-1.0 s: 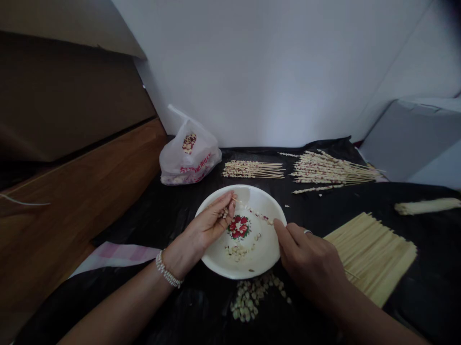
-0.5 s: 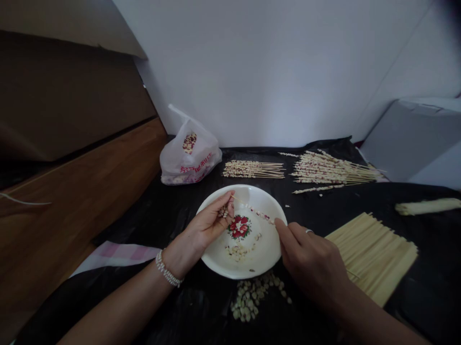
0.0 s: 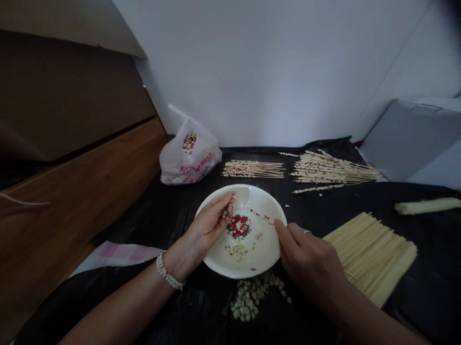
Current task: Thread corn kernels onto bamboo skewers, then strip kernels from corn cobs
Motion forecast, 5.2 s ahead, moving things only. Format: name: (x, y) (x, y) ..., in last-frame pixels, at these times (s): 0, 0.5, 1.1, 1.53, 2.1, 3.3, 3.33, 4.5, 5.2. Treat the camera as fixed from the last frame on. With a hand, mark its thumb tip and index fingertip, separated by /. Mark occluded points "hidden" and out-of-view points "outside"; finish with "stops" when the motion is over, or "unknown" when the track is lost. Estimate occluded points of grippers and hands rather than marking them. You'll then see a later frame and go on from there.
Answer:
bamboo skewer with corn kernels: (259, 214) (260, 214) (260, 214) (260, 214) (259, 214) (253, 209) (253, 209) (250, 213) (250, 209)
handful of corn kernels: (225, 214) (224, 212) (223, 211) (223, 213) (226, 214) (231, 218) (231, 218) (238, 225) (229, 217)
left hand: (232, 198)/(232, 193) (230, 196)/(233, 191) (229, 197)/(228, 191) (229, 199)/(227, 189) (233, 200)/(233, 194) (238, 201)/(239, 199) (238, 202)/(239, 200) (249, 209)/(246, 208) (233, 196)/(238, 196)
right hand: (284, 234)/(275, 223) (285, 234)/(275, 222) (286, 234)/(276, 223) (288, 234)/(277, 223) (286, 235)/(275, 223) (293, 238)/(277, 225) (293, 238)/(277, 225) (289, 239)/(273, 225) (289, 235)/(276, 222)

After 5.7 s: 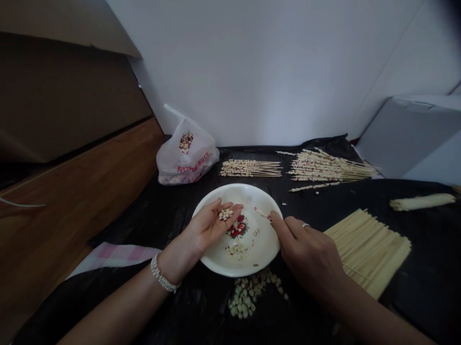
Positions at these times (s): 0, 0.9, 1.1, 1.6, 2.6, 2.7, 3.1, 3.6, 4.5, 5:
left hand: (225, 201)/(235, 200) (230, 199)/(231, 193) (229, 200)/(230, 192) (231, 201)/(230, 193) (229, 199)/(230, 193) (230, 199)/(231, 193) (232, 197)/(233, 193) (238, 203)/(238, 199) (242, 203)/(246, 199) (241, 205)/(241, 200)

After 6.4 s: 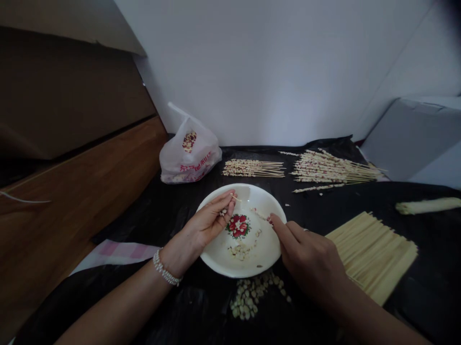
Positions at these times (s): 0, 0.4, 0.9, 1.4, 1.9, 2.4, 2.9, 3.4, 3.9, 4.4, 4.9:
handful of corn kernels: (223, 212) (224, 213) (223, 213) (224, 214) (226, 216) (236, 226) (230, 212) (226, 209) (227, 211) (225, 213) (222, 213)
left hand: (231, 200)/(231, 192) (232, 200)/(232, 192) (231, 198)/(231, 191) (232, 201)/(232, 192) (236, 200)/(237, 195) (249, 212)/(249, 206) (236, 214)/(240, 197) (228, 197)/(236, 193) (233, 209)/(235, 193) (233, 204)/(235, 193) (231, 197)/(232, 191)

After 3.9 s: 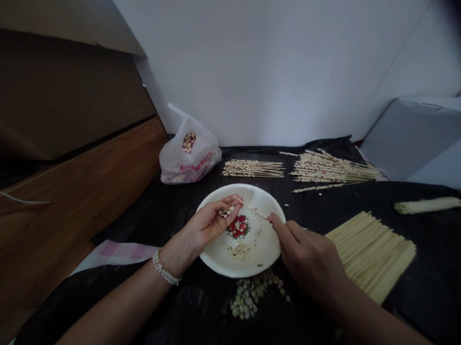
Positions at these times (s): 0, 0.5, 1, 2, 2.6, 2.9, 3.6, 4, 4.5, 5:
handful of corn kernels: (226, 211) (225, 213) (222, 213) (222, 212) (223, 211) (223, 211) (224, 213) (225, 215) (232, 222) (226, 213)
left hand: (232, 209)/(235, 193) (232, 204)/(234, 193) (230, 197)/(231, 191) (229, 197)/(230, 192) (228, 197)/(230, 190) (229, 198)/(230, 190) (231, 199)/(232, 192) (233, 199)/(235, 195) (245, 206)/(245, 204) (230, 204)/(235, 195)

